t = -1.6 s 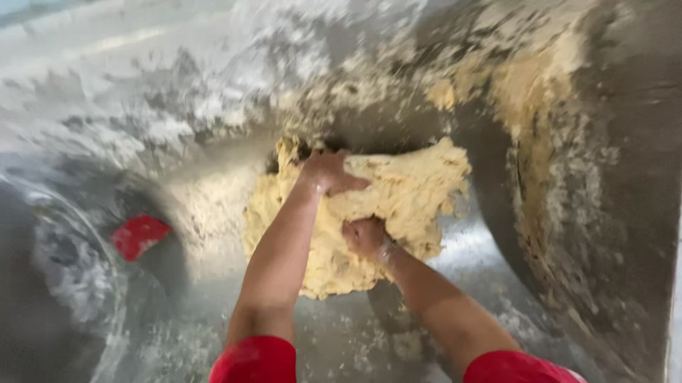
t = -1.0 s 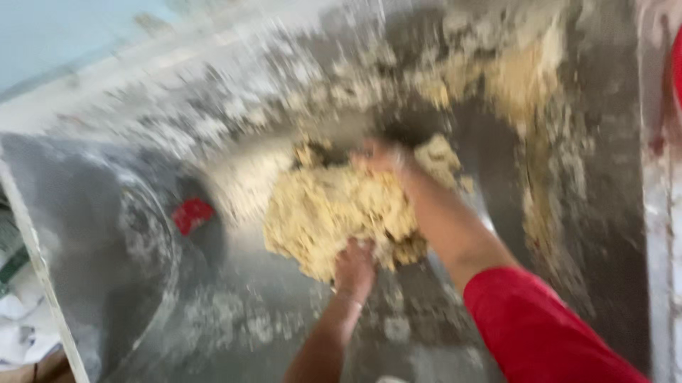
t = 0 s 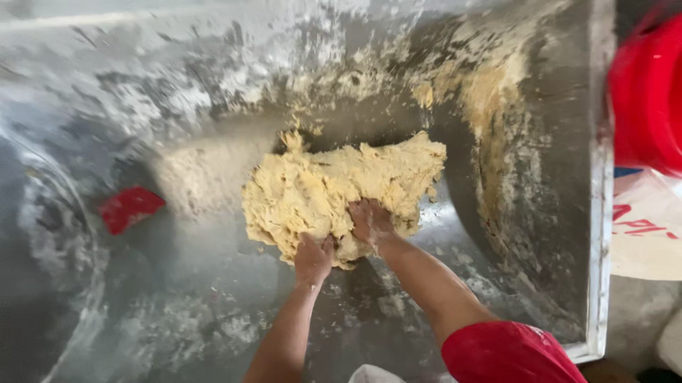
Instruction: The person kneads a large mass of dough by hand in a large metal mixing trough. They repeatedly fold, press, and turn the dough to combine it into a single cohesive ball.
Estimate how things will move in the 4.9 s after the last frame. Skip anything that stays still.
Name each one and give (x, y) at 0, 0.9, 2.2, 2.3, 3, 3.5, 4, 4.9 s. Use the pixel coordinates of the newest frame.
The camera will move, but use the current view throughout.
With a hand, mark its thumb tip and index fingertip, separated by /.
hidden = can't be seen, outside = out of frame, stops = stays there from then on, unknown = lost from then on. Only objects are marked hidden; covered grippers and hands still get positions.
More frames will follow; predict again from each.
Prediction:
large mass of yellow dough: (339, 197) (341, 192) (321, 192) (328, 216) (327, 213) (323, 207) (320, 195) (310, 197)
left hand: (330, 237)/(302, 230) (324, 231)/(315, 231) (332, 234)/(311, 220) (323, 229)/(310, 216) (317, 236)/(291, 221) (323, 231)/(282, 218) (319, 234)/(282, 218) (321, 228)/(275, 210)
right hand: (359, 218)/(355, 206) (406, 155)/(425, 137) (372, 237)/(372, 228) (369, 233)/(369, 224) (407, 186)/(405, 182) (434, 226)/(451, 207) (415, 210)/(406, 180) (426, 98)/(432, 80)

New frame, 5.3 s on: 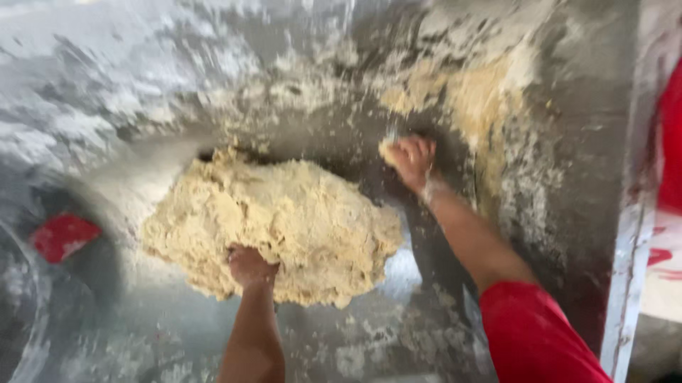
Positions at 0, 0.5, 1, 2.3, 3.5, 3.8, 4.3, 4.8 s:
large mass of yellow dough: (272, 229) (272, 221) (276, 225) (269, 217) (291, 218) (285, 206) (289, 197) (300, 208)
left hand: (281, 265)/(231, 246) (278, 260)/(242, 247) (274, 258)/(246, 248) (272, 269)/(247, 260) (279, 243)/(280, 238) (233, 234)/(187, 213) (246, 205)/(194, 186) (236, 217)/(182, 195)
right hand: (391, 150)/(385, 143) (398, 143)/(395, 133) (402, 105)/(410, 88) (451, 204)/(464, 186) (305, 268)/(315, 241) (309, 231)/(323, 207) (286, 226)/(300, 210) (388, 165)/(389, 174)

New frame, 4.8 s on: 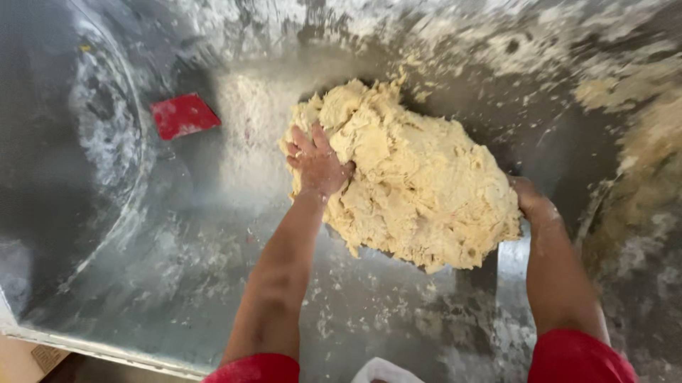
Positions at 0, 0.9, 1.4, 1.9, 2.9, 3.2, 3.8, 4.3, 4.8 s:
large mass of yellow dough: (405, 181) (341, 198) (361, 181) (337, 208) (349, 178) (344, 180) (341, 169) (356, 162) (365, 166)
left hand: (352, 167)/(312, 126) (312, 238)/(302, 187) (320, 203)/(302, 164) (344, 161)/(334, 102) (315, 113)/(310, 83) (323, 148)/(299, 109) (359, 127)/(318, 81) (339, 173)/(307, 130) (333, 202)/(323, 173)
right hand: (501, 172)/(493, 180) (335, 233)/(363, 226) (327, 191)/(347, 190) (353, 185)/(359, 184) (358, 110)/(355, 111) (353, 89)/(344, 93) (388, 128)/(383, 146) (379, 158)/(375, 175) (340, 201)/(348, 203)

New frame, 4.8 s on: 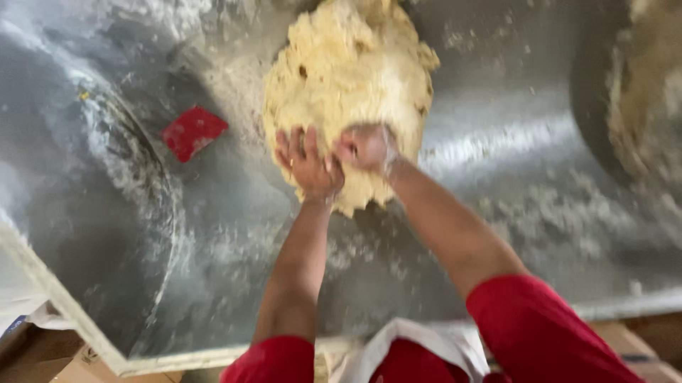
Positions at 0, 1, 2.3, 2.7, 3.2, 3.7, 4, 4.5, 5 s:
large mass of yellow dough: (347, 101) (358, 91) (349, 86) (351, 99) (339, 107) (347, 111) (352, 115) (352, 71) (354, 94)
left hand: (330, 150)/(309, 126) (354, 182)/(329, 165) (342, 157)/(339, 152) (343, 152)/(332, 141) (300, 106)/(267, 82) (299, 105)/(269, 89) (302, 110)/(267, 83) (336, 111)/(290, 94) (333, 117)/(288, 101)
right hand: (338, 146)/(348, 146) (368, 192)/(375, 179) (363, 167)/(368, 167) (371, 79)/(378, 80) (329, 50)/(342, 56) (368, 50)/(371, 68) (324, 45)/(332, 50) (377, 73)/(381, 75) outside

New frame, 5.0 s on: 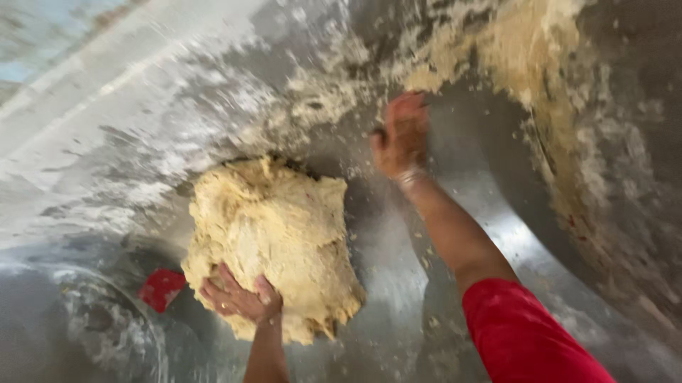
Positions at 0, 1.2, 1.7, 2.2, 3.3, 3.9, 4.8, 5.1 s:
large mass of yellow dough: (274, 247) (268, 249) (280, 237) (304, 258) (275, 252) (245, 233) (223, 266) (192, 271)
red plastic dough scraper: (162, 288) (162, 288) (162, 288) (162, 288) (162, 288) (162, 288) (178, 288) (326, 262)
left hand: (257, 273)/(219, 266) (250, 274)/(216, 262) (272, 261)/(233, 252) (277, 315)/(264, 288) (269, 348)/(277, 313) (168, 327)/(148, 326) (145, 329)/(135, 321) (261, 303)/(262, 293)
right hand: (380, 137)/(391, 109) (339, 261)/(326, 240) (418, 305)/(424, 305) (337, 320)/(338, 303) (358, 297)/(364, 264) (329, 251)/(344, 235) (239, 296)/(255, 293) (303, 296)/(295, 264)

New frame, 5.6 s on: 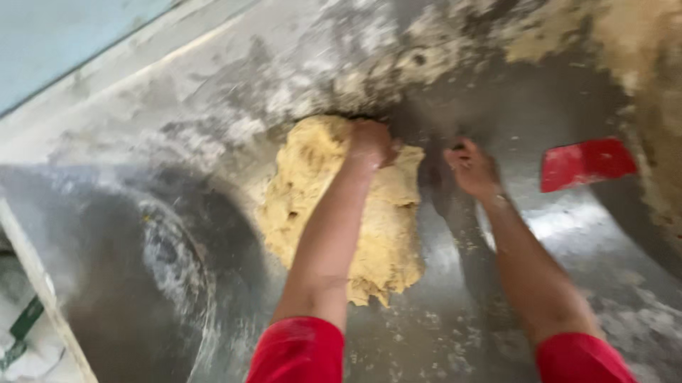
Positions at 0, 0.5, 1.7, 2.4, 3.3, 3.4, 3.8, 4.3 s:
large mass of yellow dough: (343, 210) (318, 283) (284, 283) (298, 294) (283, 299) (280, 309) (295, 286) (278, 277)
left hand: (398, 149)/(377, 143) (338, 283)/(328, 256) (242, 242)/(219, 238) (258, 261)/(252, 221) (251, 260)/(213, 238) (257, 267)/(212, 244) (249, 250)/(202, 234) (233, 241)/(189, 234)
right hand: (453, 156)/(461, 148) (365, 306)/(372, 248) (274, 308)/(269, 277) (282, 319)/(296, 283) (253, 287)/(261, 264) (266, 279)/(275, 263) (280, 221)/(285, 214) (261, 249)/(257, 244)

